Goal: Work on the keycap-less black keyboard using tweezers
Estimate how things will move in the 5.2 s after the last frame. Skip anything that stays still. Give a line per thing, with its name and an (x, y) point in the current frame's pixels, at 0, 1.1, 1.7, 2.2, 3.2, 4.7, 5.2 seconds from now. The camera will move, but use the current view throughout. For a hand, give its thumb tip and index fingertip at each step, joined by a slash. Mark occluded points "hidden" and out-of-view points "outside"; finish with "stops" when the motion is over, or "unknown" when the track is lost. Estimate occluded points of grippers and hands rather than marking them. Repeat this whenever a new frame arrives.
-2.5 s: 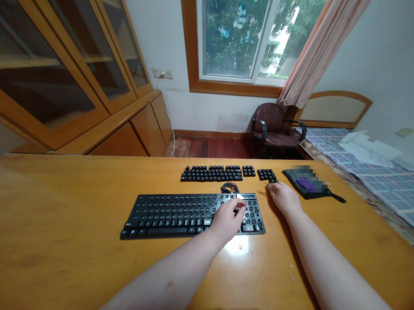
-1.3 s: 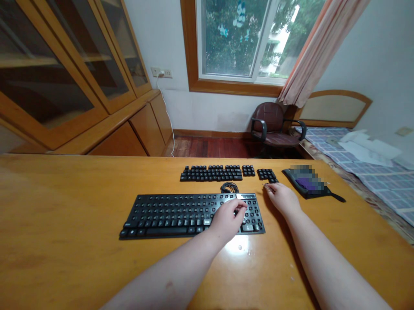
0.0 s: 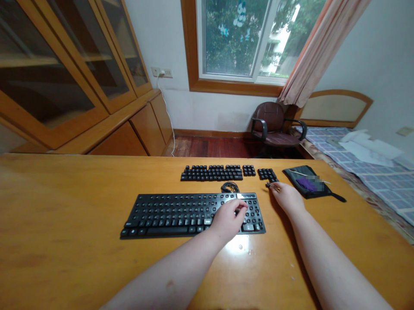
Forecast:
metal tweezers: (271, 184) (269, 185) (271, 182) (280, 179) (257, 200) (264, 199) (264, 201)
long black keycap: (268, 185) hidden hidden (277, 184) stops
left hand: (244, 209)/(249, 209) (244, 210)/(249, 210) (245, 210)/(249, 210) (244, 211)/(249, 210) (236, 215)/(249, 208) (253, 222)/(254, 209) (249, 215)/(251, 205)
right hand: (271, 186)/(271, 186) (267, 186)/(266, 186) (270, 183)/(269, 182) (281, 178)/(278, 177) (252, 202)/(250, 210) (259, 198)/(255, 208) (260, 198)/(254, 204)

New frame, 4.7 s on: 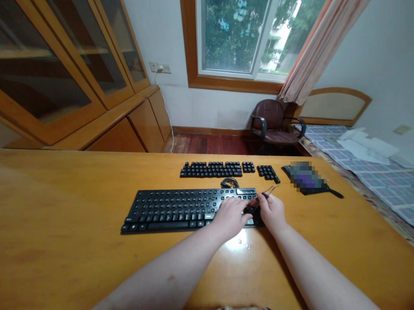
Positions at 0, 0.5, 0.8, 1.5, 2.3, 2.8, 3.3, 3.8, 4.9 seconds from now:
metal tweezers: (264, 195) (264, 197) (265, 199) (257, 203) (256, 203) (263, 202) (268, 194) (251, 204) (265, 186)
black keycap: (248, 209) (243, 208) (242, 208) (241, 209) (242, 211) (237, 206) (233, 200) (247, 204) (263, 184)
left hand: (252, 218)/(253, 204) (249, 211)/(251, 201) (249, 211)/(251, 204) (248, 212)/(251, 208) (248, 213)/(253, 213) (248, 205)/(251, 200) (240, 198)/(243, 193) (242, 200)/(245, 194) (245, 202)/(247, 197)
right hand: (259, 194)/(255, 204) (259, 194)/(254, 200) (259, 200)/(251, 204) (252, 203)/(246, 207) (251, 205)/(245, 210) (255, 205)/(248, 203) (262, 196)/(256, 191) (248, 207)/(244, 201) (264, 188)/(264, 184)

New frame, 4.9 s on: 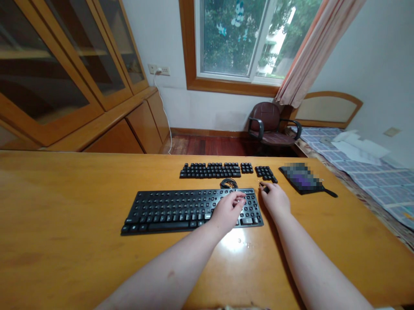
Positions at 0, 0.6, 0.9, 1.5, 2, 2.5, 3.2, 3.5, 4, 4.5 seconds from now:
black keyboard: (193, 211) (193, 211) (193, 211) (193, 211) (201, 212) (193, 222) (187, 224) (196, 219) (217, 214) (219, 212)
metal tweezers: (263, 187) (262, 184) (262, 184) (252, 190) (259, 190) (260, 198) (245, 201) (255, 193) (271, 188) (273, 186)
left hand: (243, 201)/(246, 197) (244, 202)/(247, 198) (244, 202)/(247, 198) (236, 198)/(240, 197) (234, 198)/(236, 192) (246, 205)/(237, 183) (240, 204)/(230, 201) (240, 205)/(231, 191) (238, 203)/(231, 189) (254, 233)/(257, 211)
right hand: (262, 188)/(262, 184) (261, 187)/(262, 179) (261, 186)/(263, 178) (247, 196)/(251, 189) (255, 199)/(257, 191) (258, 204)/(258, 193) (249, 209)/(247, 201) (253, 202)/(252, 193) (269, 192)/(271, 185) (273, 189)/(273, 186)

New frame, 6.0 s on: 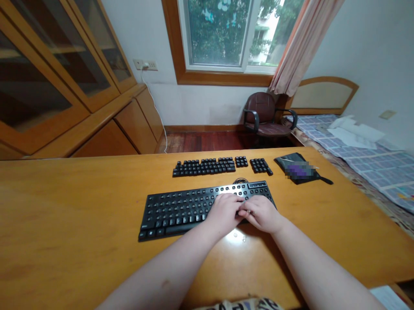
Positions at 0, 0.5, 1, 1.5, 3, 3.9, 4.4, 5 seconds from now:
metal tweezers: (246, 211) (251, 199) (260, 197) (260, 200) (261, 195) (260, 190) stops
small black keycap: hidden hidden (242, 207) (235, 205) (235, 205) (242, 202) (234, 204) (238, 204)
left hand: (246, 215)/(249, 208) (246, 214)/(249, 209) (245, 212)/(246, 206) (241, 209)/(245, 200) (242, 211)/(244, 195) (241, 204)/(246, 202) (240, 206)/(243, 198) (243, 206)/(248, 202)
right hand: (241, 211)/(242, 213) (245, 198)/(244, 208) (252, 196)/(248, 204) (247, 199)/(244, 204) (252, 192)/(247, 198) (251, 187)/(247, 192) (248, 191)/(245, 197) (250, 188)/(246, 194)

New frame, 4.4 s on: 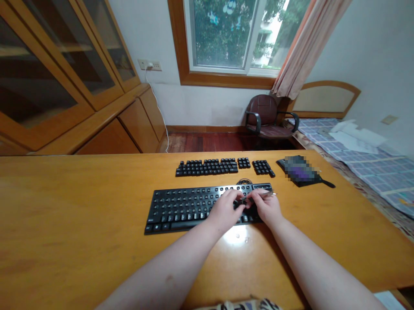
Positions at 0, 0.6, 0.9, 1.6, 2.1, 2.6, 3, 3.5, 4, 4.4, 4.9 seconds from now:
metal tweezers: (263, 195) (262, 193) (262, 194) (248, 197) (263, 188) (250, 172) (250, 172) (250, 173) (258, 168) (267, 181) (253, 194)
small black keycap: (237, 204) (241, 205) (240, 202) (238, 196) (255, 182) (247, 172) stops
left hand: (243, 206)/(245, 199) (246, 206)/(250, 203) (243, 204)/(250, 200) (238, 198)/(239, 182) (238, 197)/(240, 186) (239, 196)/(242, 190) (240, 197)/(243, 192) (240, 199)/(244, 194) (236, 199)/(241, 196) (230, 202)/(235, 199) (234, 216)/(234, 203)
right hand: (251, 192)/(248, 198) (253, 189)/(248, 195) (253, 190)/(248, 194) (245, 201)/(237, 193) (259, 188)/(254, 181) (247, 173)/(249, 175) (250, 175)/(251, 176) (249, 174)/(251, 177) (257, 169)/(257, 164) (269, 185)/(259, 179) (249, 193)/(246, 197)

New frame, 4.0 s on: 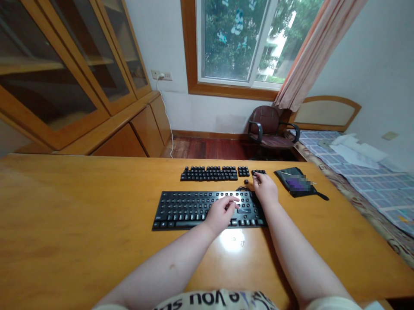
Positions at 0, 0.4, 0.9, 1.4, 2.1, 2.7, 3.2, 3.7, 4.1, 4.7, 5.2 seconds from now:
metal tweezers: (257, 177) (263, 190) (251, 201) (244, 203) (242, 207) (243, 209) (240, 214) (241, 222) (244, 221) (255, 210) (254, 202)
small black keycap: hidden hidden hidden hidden hidden hidden hidden hidden (234, 223) (233, 218) (232, 213)
left hand: (235, 205)/(239, 203) (229, 208)/(234, 205) (233, 221)/(233, 209) (234, 223)/(236, 213) (234, 223)/(235, 213) (233, 223)/(235, 214) (234, 224)/(235, 216) (236, 227)/(238, 219) (236, 228)/(239, 220) (234, 224)/(237, 215) (227, 216)/(233, 211)
right hand: (256, 178)/(256, 174) (265, 194)/(256, 188) (247, 201)/(244, 204) (240, 205)/(240, 210) (239, 207)/(238, 213) (240, 209)/(237, 210) (237, 217)/(233, 216) (238, 224)/(232, 222) (239, 222)/(234, 222) (254, 206)/(249, 209) (258, 199)/(254, 202)

